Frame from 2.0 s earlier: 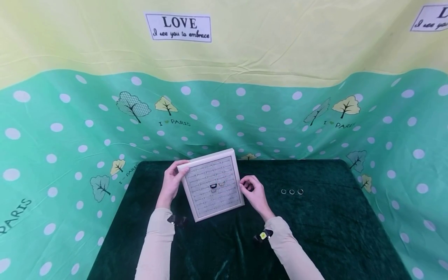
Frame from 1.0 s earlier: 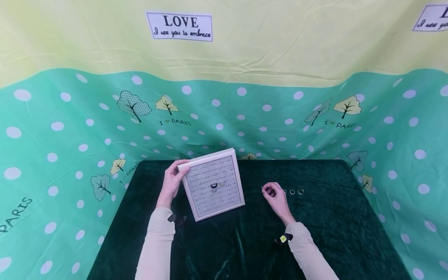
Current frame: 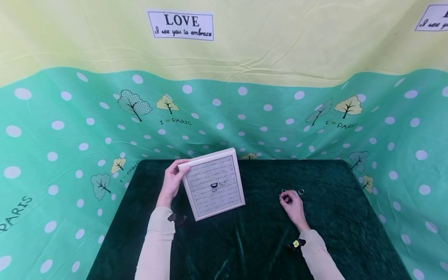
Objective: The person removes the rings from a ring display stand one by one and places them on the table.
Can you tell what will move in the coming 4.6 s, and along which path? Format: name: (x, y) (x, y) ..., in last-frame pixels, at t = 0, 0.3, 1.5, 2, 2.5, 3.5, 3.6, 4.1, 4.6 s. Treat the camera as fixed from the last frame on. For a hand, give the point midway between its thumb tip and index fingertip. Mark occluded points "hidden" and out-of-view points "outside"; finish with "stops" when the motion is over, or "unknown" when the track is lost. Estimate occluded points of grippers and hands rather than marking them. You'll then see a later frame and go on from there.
right hand: (279, 199) (283, 201) (277, 199) (261, 196) (248, 190) (227, 186) (224, 186) (216, 187) (212, 188)

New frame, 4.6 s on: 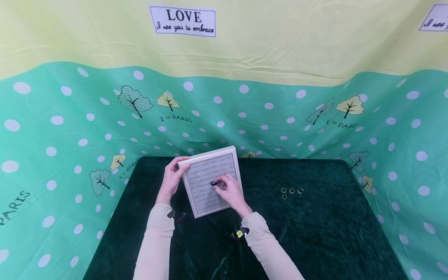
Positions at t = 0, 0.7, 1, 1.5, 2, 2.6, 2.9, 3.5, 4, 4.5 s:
wide black ring: (214, 183) (214, 183) (214, 184) (214, 184) (213, 185) (227, 185) (233, 185) (247, 187) (255, 188) (263, 190)
right hand: (212, 186) (210, 186) (211, 187) (212, 188) (211, 190) (225, 189) (231, 189) (244, 190) (253, 190) (261, 192)

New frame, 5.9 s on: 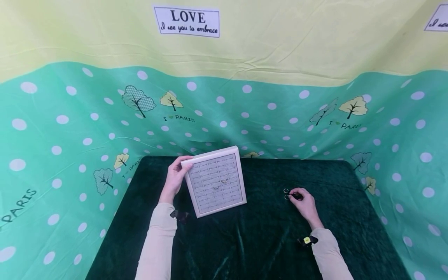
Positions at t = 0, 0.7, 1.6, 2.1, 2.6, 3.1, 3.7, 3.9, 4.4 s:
right hand: (289, 195) (295, 199) (295, 201) (296, 201) (293, 196) (276, 195) (260, 188) (256, 185) (242, 186)

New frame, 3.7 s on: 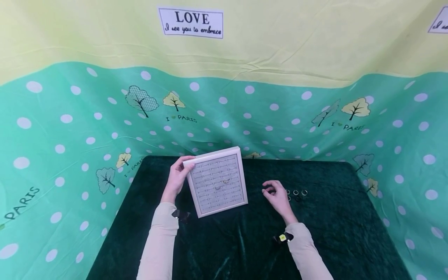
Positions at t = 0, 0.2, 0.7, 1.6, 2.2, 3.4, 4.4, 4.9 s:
gold ring: (226, 181) (226, 181) (226, 181) (226, 181) (226, 182) (227, 186) (247, 186) (262, 185)
right hand: (261, 189) (258, 186) (243, 187) (228, 188) (224, 186) (225, 189) (244, 189) (260, 189)

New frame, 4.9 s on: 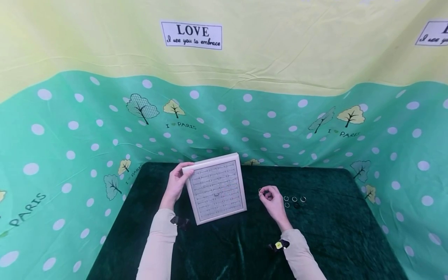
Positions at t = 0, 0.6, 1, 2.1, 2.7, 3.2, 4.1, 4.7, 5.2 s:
gold ring: (260, 191) (275, 193) (285, 200) (304, 206) stops
right hand: (258, 195) (274, 197) (283, 202) (303, 207) (304, 209) (302, 205) (270, 196) (251, 192) (238, 195)

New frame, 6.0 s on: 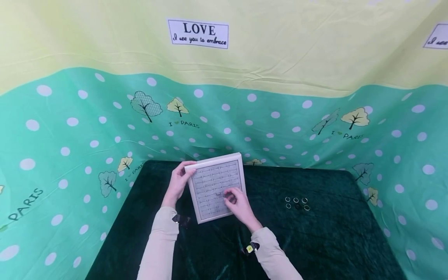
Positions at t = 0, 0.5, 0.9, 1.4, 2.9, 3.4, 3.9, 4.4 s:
silver ring: (218, 194) (218, 194) (218, 195) (219, 195) (256, 204) (274, 207) (285, 211) (290, 213)
right hand: (221, 198) (216, 197) (215, 197) (216, 199) (254, 206) (272, 210) (284, 212) (289, 214)

